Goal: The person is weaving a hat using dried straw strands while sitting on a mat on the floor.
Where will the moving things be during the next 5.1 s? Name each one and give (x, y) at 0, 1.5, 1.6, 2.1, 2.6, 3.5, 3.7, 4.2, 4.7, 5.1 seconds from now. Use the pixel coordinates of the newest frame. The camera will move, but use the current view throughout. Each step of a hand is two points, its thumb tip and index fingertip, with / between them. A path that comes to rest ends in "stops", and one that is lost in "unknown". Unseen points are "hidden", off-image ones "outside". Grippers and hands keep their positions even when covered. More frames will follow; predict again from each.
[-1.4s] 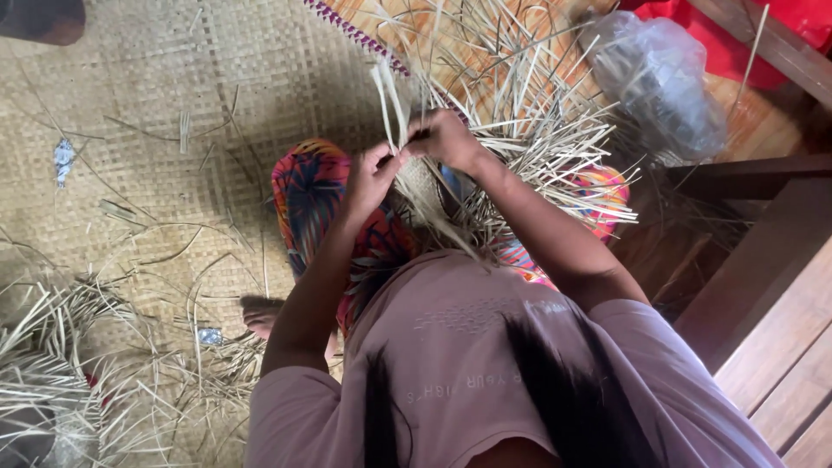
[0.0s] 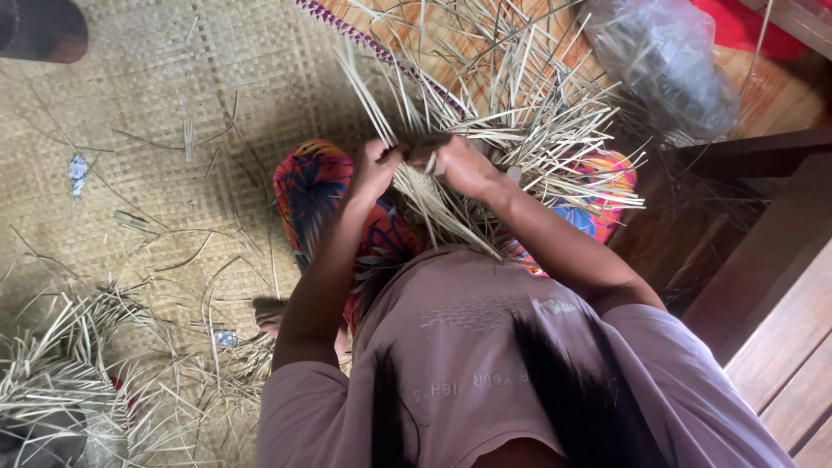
partly woven straw hat: (478, 179) (483, 175) (489, 173) (491, 148) (471, 142) (479, 150) (483, 150) (484, 162) stops
left hand: (409, 144)/(411, 150) (416, 146)/(411, 139) (421, 146)/(412, 138) (421, 124)/(411, 129) (423, 127)/(411, 121) (429, 123)/(421, 134) (433, 128)/(422, 140) (437, 139)/(433, 134) (440, 132)/(436, 126) (433, 132)/(425, 137)
right hand: (414, 167)/(405, 164) (416, 174)/(412, 173) (407, 179)/(401, 175) (425, 144)/(430, 126) (401, 135)/(401, 127) (436, 145)/(430, 143) (437, 119)/(439, 118) (435, 121)/(435, 116) (428, 127)/(432, 116) (434, 126)/(435, 126)

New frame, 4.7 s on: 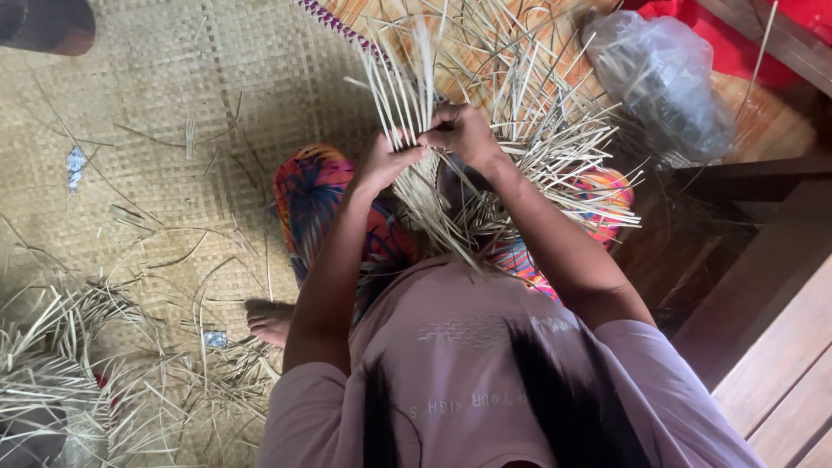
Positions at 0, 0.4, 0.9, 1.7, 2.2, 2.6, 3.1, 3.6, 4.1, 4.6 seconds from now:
left hand: (432, 150)/(429, 142) (425, 149)/(417, 153) (427, 146)/(420, 159) (429, 147)/(427, 148) (426, 147)/(426, 152) (432, 148)/(420, 160) (435, 155)/(427, 163) (432, 157)/(427, 154) stops
right hand: (421, 144)/(425, 133) (426, 144)/(427, 143) (461, 143)/(464, 152) (429, 157)/(429, 135) (424, 144)/(432, 140) (451, 161)/(443, 158) (435, 134)/(438, 130) (422, 142)/(425, 138) (429, 154)/(429, 150) (443, 145)/(435, 140)

